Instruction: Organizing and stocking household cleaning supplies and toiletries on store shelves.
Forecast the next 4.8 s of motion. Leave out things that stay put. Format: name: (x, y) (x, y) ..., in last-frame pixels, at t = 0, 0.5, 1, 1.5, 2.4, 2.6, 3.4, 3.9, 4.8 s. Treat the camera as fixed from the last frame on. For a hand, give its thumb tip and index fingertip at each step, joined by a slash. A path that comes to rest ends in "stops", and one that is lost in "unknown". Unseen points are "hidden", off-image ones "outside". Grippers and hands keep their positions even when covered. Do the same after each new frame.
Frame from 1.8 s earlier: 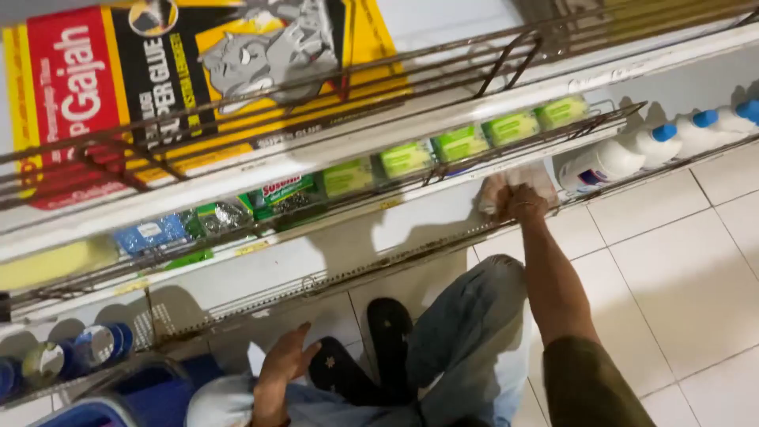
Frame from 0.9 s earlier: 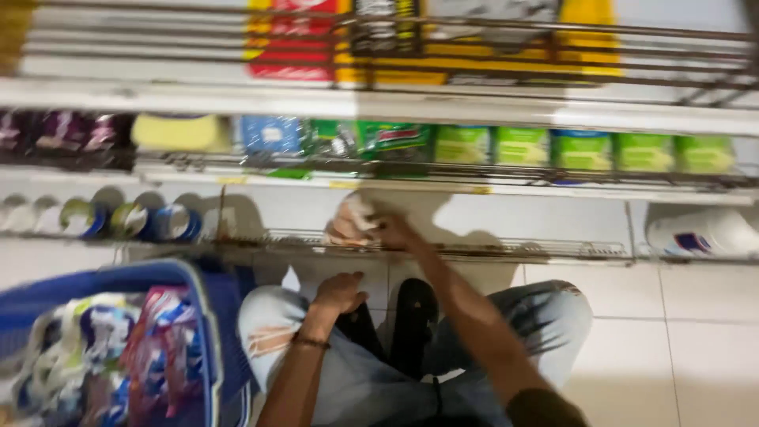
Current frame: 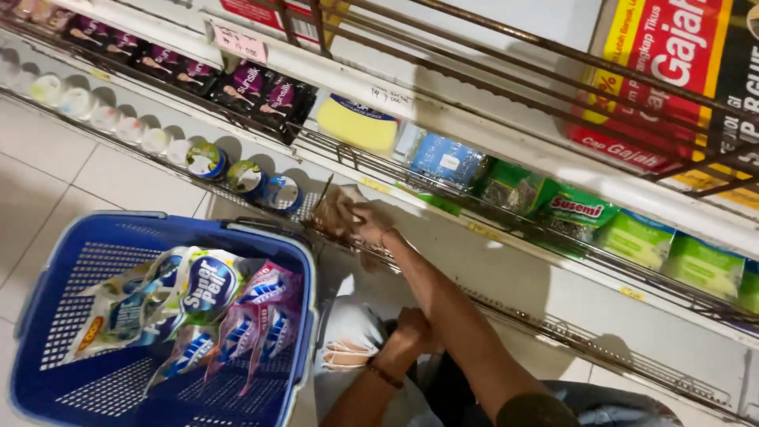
orange-striped cleaning cloth: (338, 213) (441, 225) (326, 207) (387, 207) (470, 269) (605, 300) (590, 302) (482, 278) (447, 332)
left hand: (442, 329)/(433, 319) (446, 324)/(441, 304) (447, 319)/(439, 307) (445, 318)/(444, 301) (435, 319)/(434, 311) (441, 317)/(438, 304) (470, 313)/(465, 295) (474, 296)/(473, 279) (387, 381)/(378, 355)
right hand: (359, 227)/(349, 204) (446, 222)/(443, 220) (356, 223)/(353, 216) (397, 230)/(395, 213) (477, 308)/(470, 295) (607, 337)/(595, 322) (609, 333)/(607, 329) (479, 298)/(488, 281) (482, 339)/(479, 331)

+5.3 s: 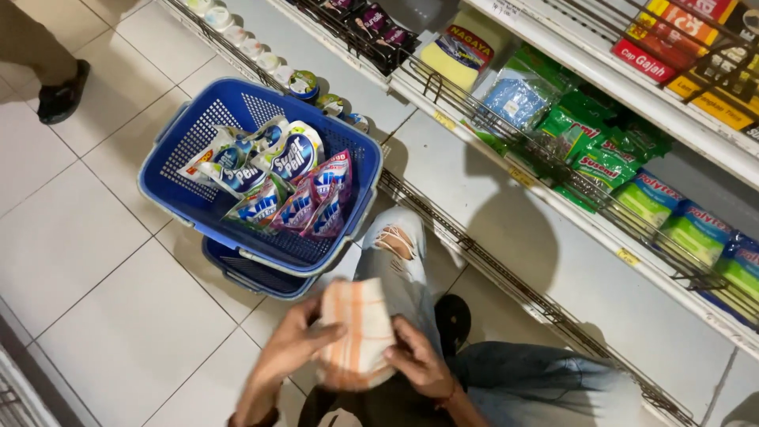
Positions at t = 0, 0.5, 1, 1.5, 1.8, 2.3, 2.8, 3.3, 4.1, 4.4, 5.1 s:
orange-striped cleaning cloth: (355, 333) (262, 353) (271, 301) (261, 299) (248, 299) (243, 305) (238, 312) stops
blue plastic shopping basket: (261, 176) (261, 176) (261, 176) (261, 176) (248, 194) (236, 191) (244, 188) stops
pink Klin pouch: (326, 217) (326, 217) (326, 217) (326, 217) (326, 217) (326, 217) (326, 217) (326, 217) (288, 229) (314, 203) (433, 168)
left hand: (341, 323)/(335, 293) (256, 365)/(260, 338) (255, 300)/(264, 289) (276, 290)/(224, 304) (226, 293)/(239, 279) (197, 286)/(204, 279) (186, 281)/(162, 290) (277, 246)/(266, 228) (264, 219)/(270, 214) (274, 177)/(272, 165) (412, 131)/(416, 126)
right hand: (389, 345)/(386, 334) (343, 371)/(329, 347) (376, 366)/(365, 349) (377, 365)/(368, 349) (380, 364)/(370, 348) (381, 362)/(371, 347) (404, 305)/(382, 294) (329, 249)/(311, 239) (308, 218)/(309, 215) (354, 182)/(353, 177) (487, 168)/(470, 161)

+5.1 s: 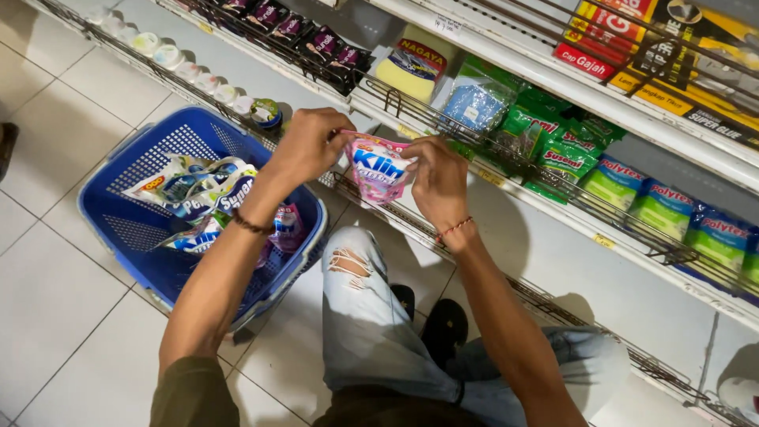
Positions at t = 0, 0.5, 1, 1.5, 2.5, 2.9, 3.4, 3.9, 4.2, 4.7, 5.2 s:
pink Klin pouch: (379, 167) (379, 162) (376, 157) (373, 172) (359, 171) stops
pink Klin pouch: (240, 246) (240, 246) (240, 246) (240, 246) (240, 246) (235, 249) (235, 250) (228, 235) (268, 203) (406, 187) (425, 192)
left hand: (348, 136)/(352, 131) (358, 137)/(363, 136) (356, 135)/(359, 134) (361, 157)/(354, 151) (233, 226)/(230, 202) (212, 264)/(203, 251) (199, 262)/(203, 252) (185, 227)/(186, 218) (216, 179)/(224, 164) (377, 151)/(386, 144) (402, 161)/(406, 163)
right hand: (425, 159)/(407, 154) (413, 172)/(396, 158) (403, 173)/(389, 155) (394, 186)/(383, 164) (319, 205)/(303, 182) (262, 250)/(248, 240) (262, 255)/(250, 243) (263, 226)/(252, 213) (320, 191)/(308, 175) (459, 174)/(445, 166) (456, 195)/(449, 187)

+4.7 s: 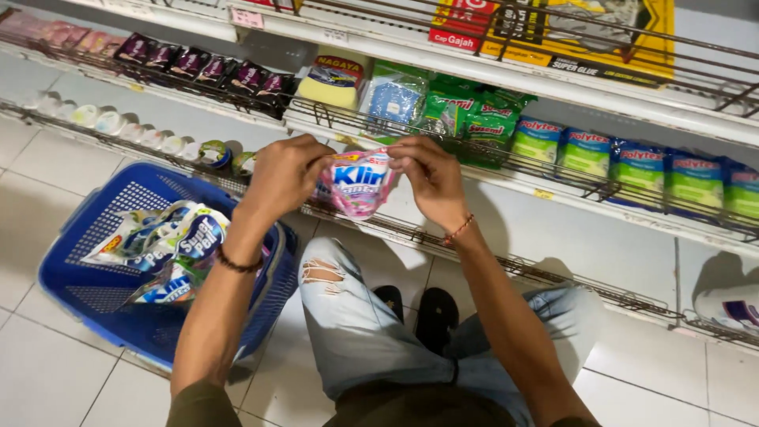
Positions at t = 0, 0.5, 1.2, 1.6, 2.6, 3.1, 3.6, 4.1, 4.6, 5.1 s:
pink Klin pouch: (359, 183) (392, 188) (387, 189) (386, 193) (365, 186) stops
pink Klin pouch: (258, 256) (258, 256) (258, 256) (258, 256) (258, 256) (247, 264) (243, 262) (236, 265) (218, 239) (271, 220)
left hand: (325, 158)/(331, 149) (363, 169)/(368, 170) (362, 179)/(362, 180) (357, 183)/(361, 186) (252, 245)/(245, 223) (234, 268)/(240, 255) (229, 274)/(233, 261) (209, 274)/(209, 266) (171, 238)/(176, 233) (200, 206)/(204, 204)
right hand: (404, 159)/(389, 155) (418, 184)/(410, 179) (411, 199)/(402, 187) (410, 203)/(402, 193) (296, 233)/(283, 218) (264, 258)/(245, 237) (259, 270)/(256, 268) (262, 268)/(268, 267) (245, 246)/(231, 226) (298, 214)/(285, 193)

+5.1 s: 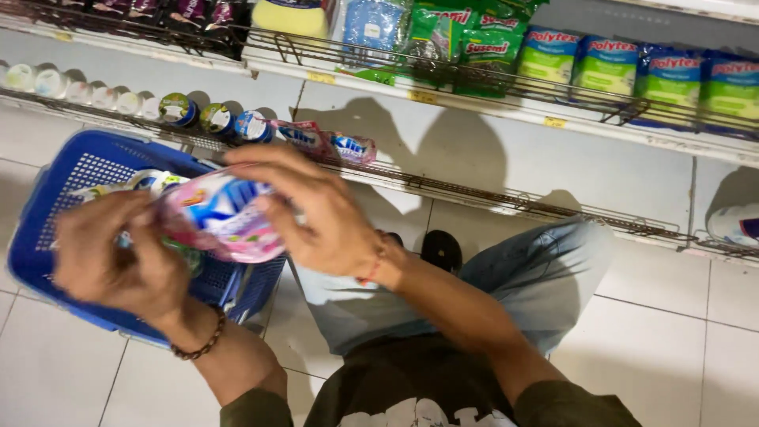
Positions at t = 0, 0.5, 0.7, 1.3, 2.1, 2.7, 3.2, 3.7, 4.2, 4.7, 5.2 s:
pink Klin pouch: (223, 215) (384, 149) (408, 141) (413, 138) (403, 142) (409, 156) stops
green Klin pouch: (180, 253) (180, 253) (180, 253) (180, 253) (180, 253) (180, 253) (180, 253) (180, 253) (152, 257) (198, 237) (202, 248)
left hand: (128, 204)/(133, 200) (345, 135)/(345, 128) (378, 120)/(380, 115) (382, 119)/(387, 113) (376, 132)/(380, 125) (341, 161)/(340, 140) (202, 191)/(192, 169) (147, 242)/(96, 228) (154, 266)/(148, 256) (221, 245)/(220, 235) (184, 232)/(188, 224)
right hand: (254, 206)/(232, 179) (419, 135)/(403, 126) (444, 126)/(431, 119) (436, 140)/(427, 124) (425, 157)/(419, 137) (450, 154)/(440, 139) (345, 170)/(331, 159) (240, 241)/(215, 235) (243, 249)/(226, 242) (242, 241)/(225, 220) (234, 234)/(237, 220)

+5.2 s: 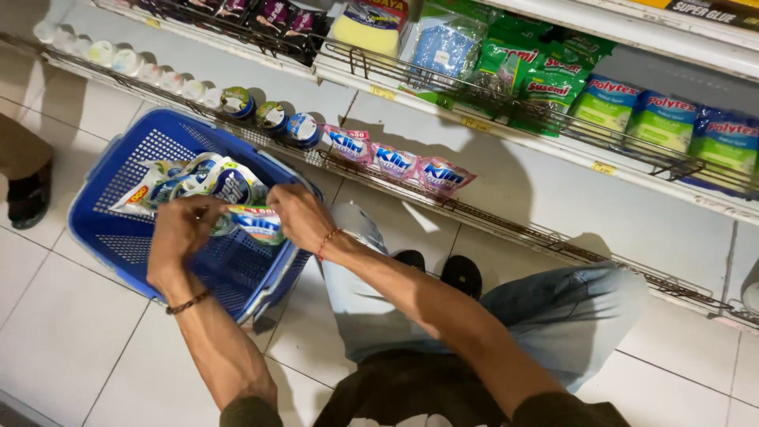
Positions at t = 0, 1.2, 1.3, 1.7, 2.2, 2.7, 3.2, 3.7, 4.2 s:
green Klin pouch: (253, 222) (559, 193) (557, 187) (526, 179) (512, 178) (507, 182) stops
Super Pell refill pouch: (231, 184) (231, 184) (231, 184) (231, 184) (231, 184) (231, 184) (231, 184) (246, 190) (264, 198)
left hand: (222, 214)/(226, 207) (531, 176)/(538, 170) (530, 167)/(539, 161) (499, 162)/(505, 163) (482, 159)/(494, 157) (459, 171)/(471, 148) (263, 165)/(254, 152) (221, 196)/(221, 188) (263, 213)/(265, 204)
right hand: (270, 221)/(274, 207) (586, 192)/(586, 187) (584, 184)/(586, 178) (551, 180)/(553, 175) (532, 174)/(534, 171) (527, 188)/(533, 164) (476, 168)/(474, 152) (310, 196)/(284, 177) (287, 207)/(263, 189)

